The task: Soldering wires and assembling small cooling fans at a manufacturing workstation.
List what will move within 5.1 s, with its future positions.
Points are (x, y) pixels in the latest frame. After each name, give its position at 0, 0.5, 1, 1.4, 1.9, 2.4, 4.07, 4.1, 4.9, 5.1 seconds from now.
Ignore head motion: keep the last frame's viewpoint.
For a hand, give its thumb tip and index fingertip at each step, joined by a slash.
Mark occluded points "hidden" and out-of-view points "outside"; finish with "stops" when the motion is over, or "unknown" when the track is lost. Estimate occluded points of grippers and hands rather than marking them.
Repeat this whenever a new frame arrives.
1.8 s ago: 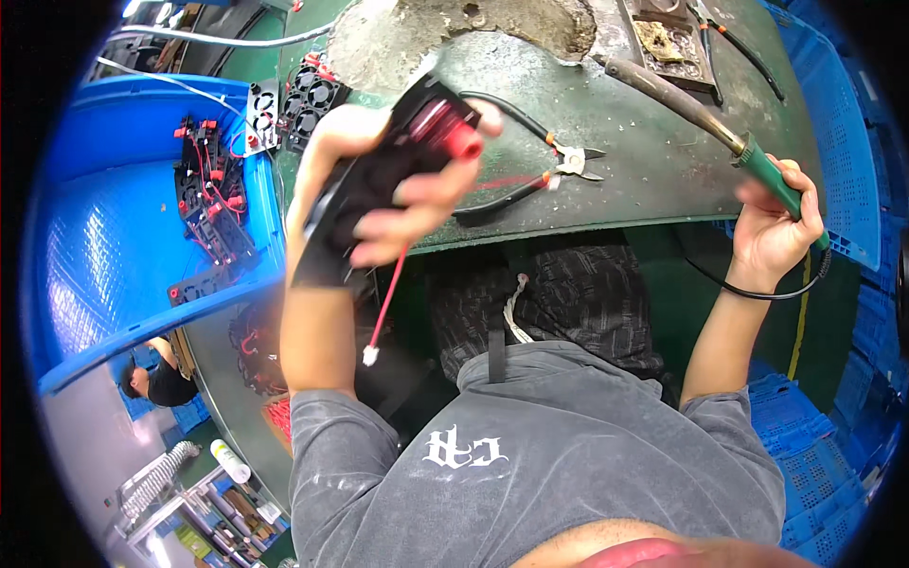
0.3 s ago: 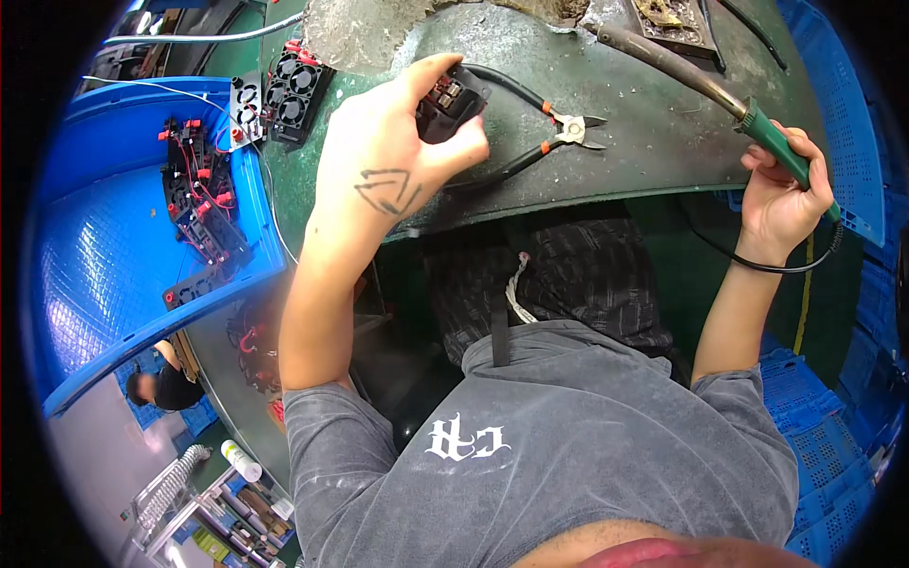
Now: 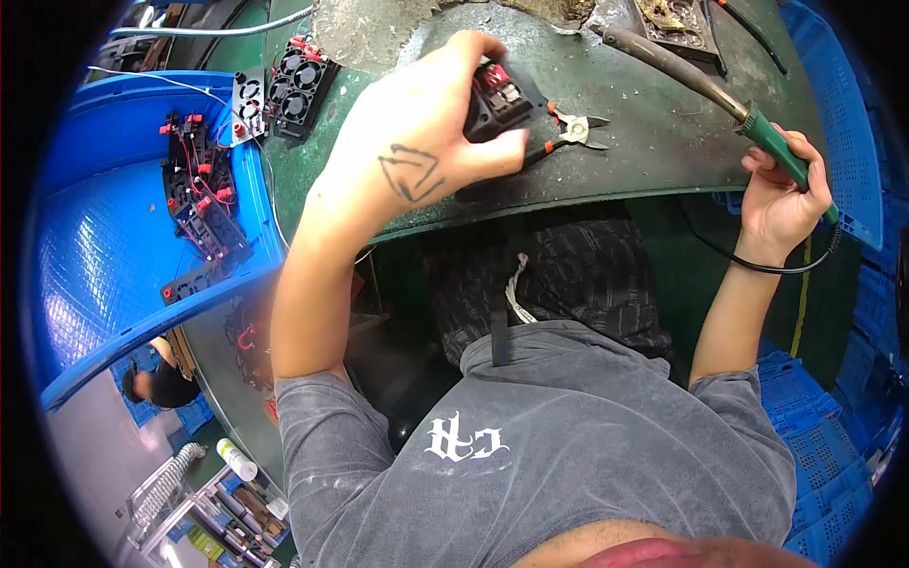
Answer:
black dual-fan assembly: (496, 99) (501, 123) (498, 124) (470, 88) (457, 99) (458, 98) (451, 103) stops
green-handled soldering iron: (739, 114) (741, 114) (743, 111) (738, 108) (743, 110) (743, 112) (747, 87) (747, 86) (730, 67) (716, 50)
silver solder wire: (273, 213) (273, 213) (273, 213) (273, 213) (273, 213) (273, 213) (375, 296) (382, 299) (329, 118) (342, 109)
black-handled cutting pliers: (562, 131) (562, 131) (581, 124) (562, 67) (583, 74) stops
left hand: (504, 122)/(494, 50) (509, 149)/(533, 81) (512, 145)/(518, 68) (499, 117)/(473, 25) (489, 124)/(467, 35) (468, 110)/(471, 61) (384, 294)/(376, 288) (396, 297)/(387, 289) (345, 110)/(328, 92) (360, 101)/(345, 88)
right hand: (817, 164)/(791, 141) (819, 166)/(793, 142) (823, 165)/(794, 138) (821, 164)/(791, 137) (823, 162)/(793, 137) (822, 159)/(793, 135) (827, 147)/(800, 123) (827, 147)/(800, 123) unknown

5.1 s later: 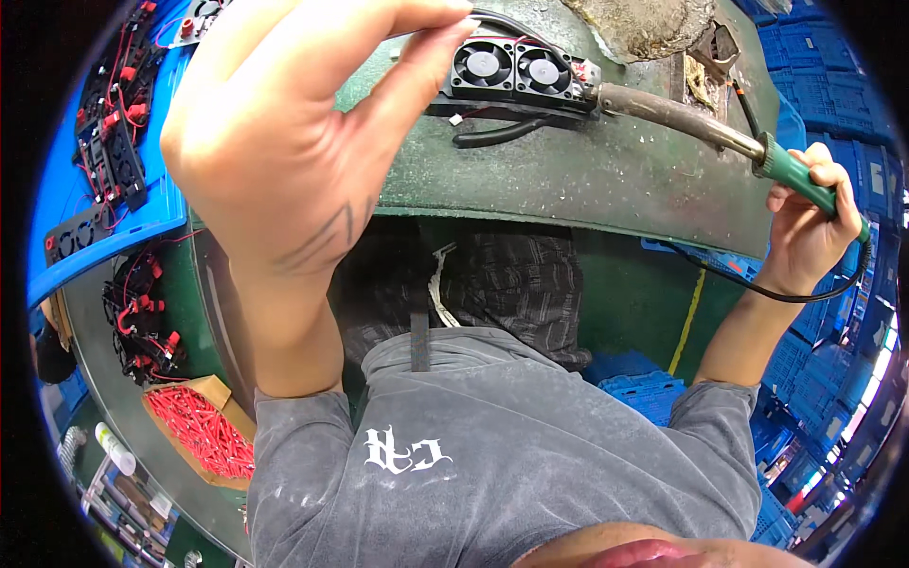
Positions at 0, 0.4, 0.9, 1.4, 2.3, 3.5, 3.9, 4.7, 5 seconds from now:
green-handled soldering iron: (747, 146) (750, 134) (751, 134) (754, 129) (765, 136) (767, 140) (763, 141) (771, 144) (753, 153)
silver solder wire: (480, 17) (509, 37) (520, 52) (529, 57) (538, 52) (557, 65) (559, 64) (517, 55) (365, 136)
left hand: (463, 21)/outside (479, 33)/(499, 9) (507, 40)/(525, 15) (508, 46)/(504, 24) (527, 38)/(535, 12) (542, 27)/(557, 6) (537, 26)/(551, 4) (483, 38)/(494, 21) (337, 167)/(335, 135)
right hand: (848, 194)/(813, 171) (854, 174)/(818, 154) (855, 179)/(820, 154) (865, 174)/(828, 152) (867, 185)/(835, 164) (867, 192)/(834, 165) (862, 187)/(828, 161) (864, 204)/(835, 176) (828, 217)/(807, 199)

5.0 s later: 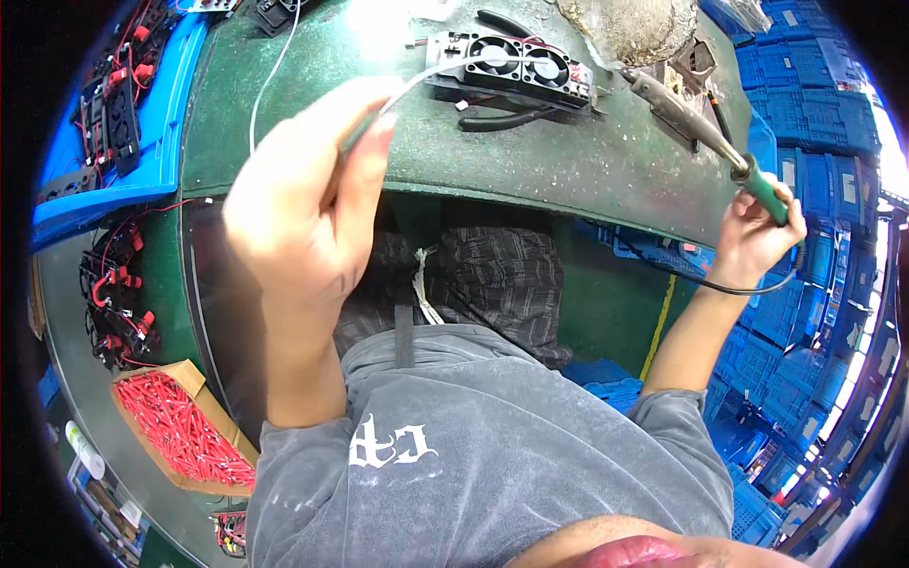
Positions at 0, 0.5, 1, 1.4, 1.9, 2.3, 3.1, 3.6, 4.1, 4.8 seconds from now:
green-handled soldering iron: (727, 153) (697, 173) (718, 166) (718, 150) (702, 152) (692, 179) (721, 151) stops
silver solder wire: (405, 91) (413, 144) (353, 169) (274, 188) stops
short red wire: hidden hidden hidden hidden hidden (197, 272) (587, 60) (584, 66) (586, 70) (595, 77)
left hand: (371, 117)/(376, 86) (380, 195)/(387, 166) (340, 197)/(330, 175) (264, 325)/(253, 312) (163, 378)/(155, 372) (183, 296)/(159, 280) (579, 60)/(576, 36) (582, 59)/(582, 37) (584, 63)/(585, 44) (594, 66)/(594, 53)
right hand: (798, 208)/(778, 192) (761, 220)/(737, 199) (759, 217)/(743, 196) (758, 205)/(741, 185) (755, 207)/(740, 186) (761, 217)/(746, 201) (822, 188)/(787, 165) stops

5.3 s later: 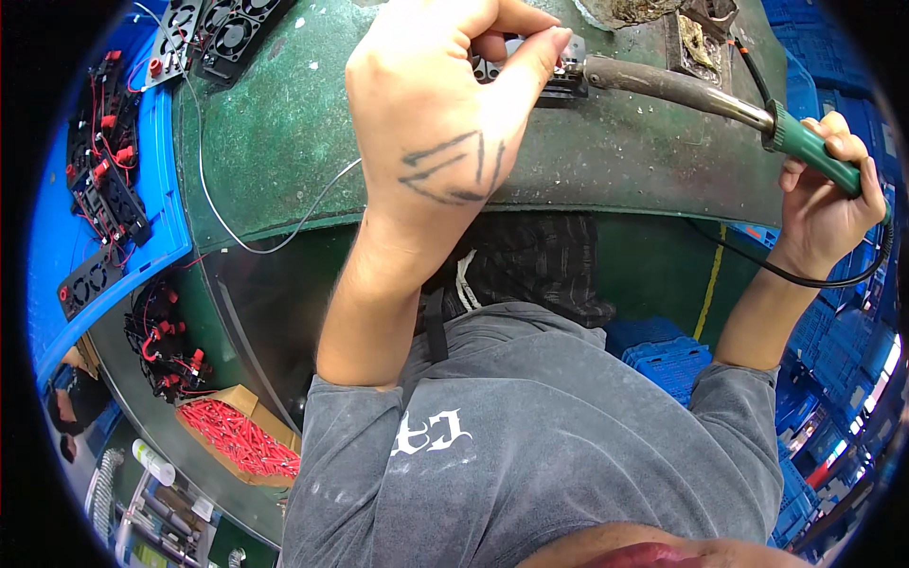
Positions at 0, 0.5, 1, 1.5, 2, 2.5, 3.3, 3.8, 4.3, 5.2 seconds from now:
black dual-fan assembly: (557, 74) (557, 74) (557, 74) (557, 74) (557, 74) (557, 74) (557, 74) (557, 74) (542, 52) (499, 61)
green-handled soldering iron: (753, 118) (753, 118) (758, 122) (743, 120) (716, 128) (714, 127) stops
short red wire: hidden hidden hidden (570, 59) (567, 47) (562, 47) (560, 44) (589, 38) (585, 35) (542, 51)
left hand: (564, 41)/(553, 27) (575, 43)/(572, 27) (584, 46)/(581, 34) (573, 45)/(564, 29) (570, 34)/(558, 14) (561, 13)/(548, 12) (561, 15)/outside (586, 15)/outside (593, 129)/(608, 9) (514, 97)/(540, 29)
right hand: (869, 171)/(829, 141) (868, 174)/(830, 142) (871, 184)/(839, 151) (832, 182)/(806, 155) (796, 179)/(776, 155) stops

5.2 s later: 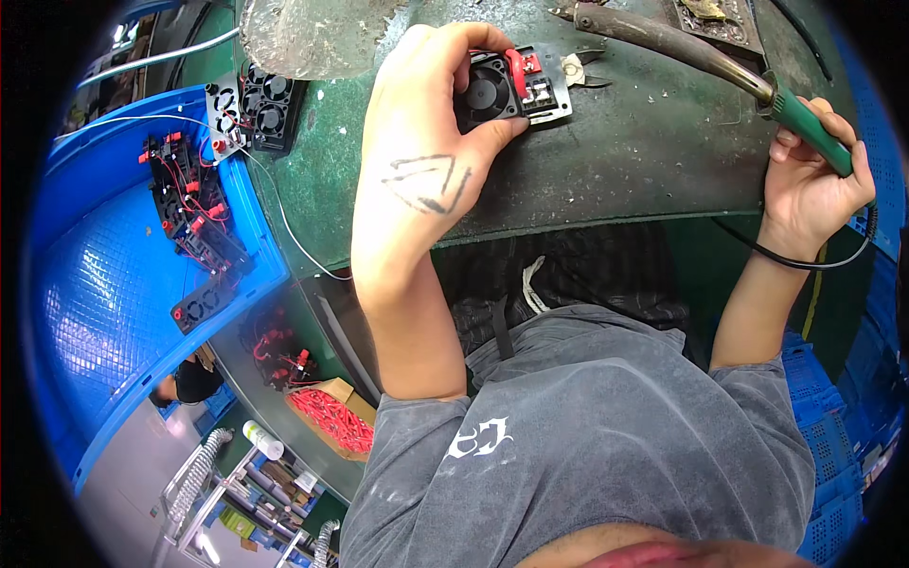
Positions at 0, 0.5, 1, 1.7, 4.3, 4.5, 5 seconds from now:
silver solder wire: (331, 274) (331, 274) (331, 274) (331, 274) (331, 274) (331, 274) (335, 147)
left hand: (508, 124)/(503, 50) (508, 124)/(511, 53) (510, 131)/(514, 61) (512, 134)/(523, 59) (491, 122)/(465, 57) (406, 207)/(386, 182) (334, 168)/(314, 145)

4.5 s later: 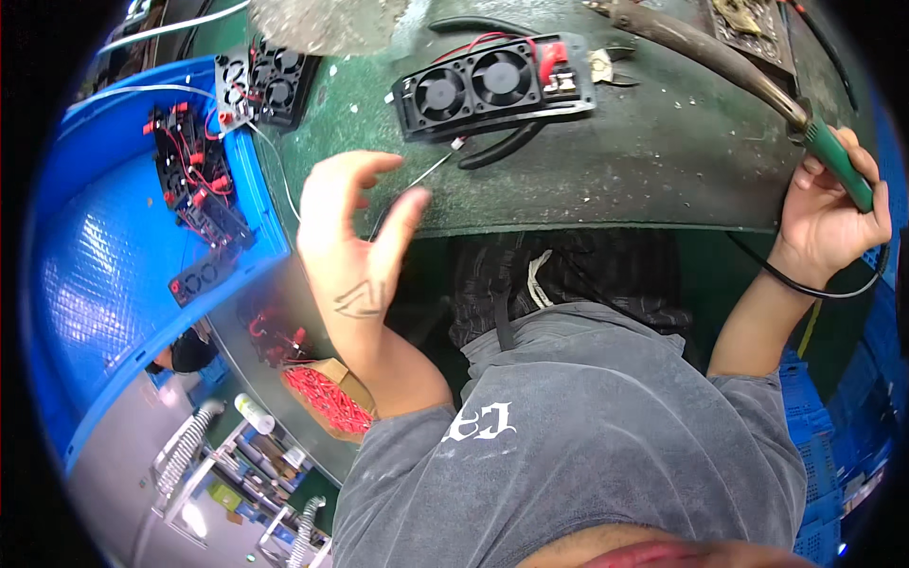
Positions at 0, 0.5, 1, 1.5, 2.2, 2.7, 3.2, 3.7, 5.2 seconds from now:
green-handled soldering iron: (788, 111) (796, 108) (802, 117) (810, 123) (811, 124) (810, 123) (814, 122) stops
silver solder wire: (376, 227) (352, 123) (287, 174) (300, 171) (298, 169) (297, 171) (304, 171) (307, 172) (316, 168)
left hand: (413, 193)/(394, 166) (341, 149)/(321, 125) (416, 34)/(410, 25) (392, 60)/(379, 54) (405, 39)/(395, 30) (391, 54)/(381, 42) (390, 55)/(377, 44) (386, 61)/(372, 46) (397, 49)/(382, 30)

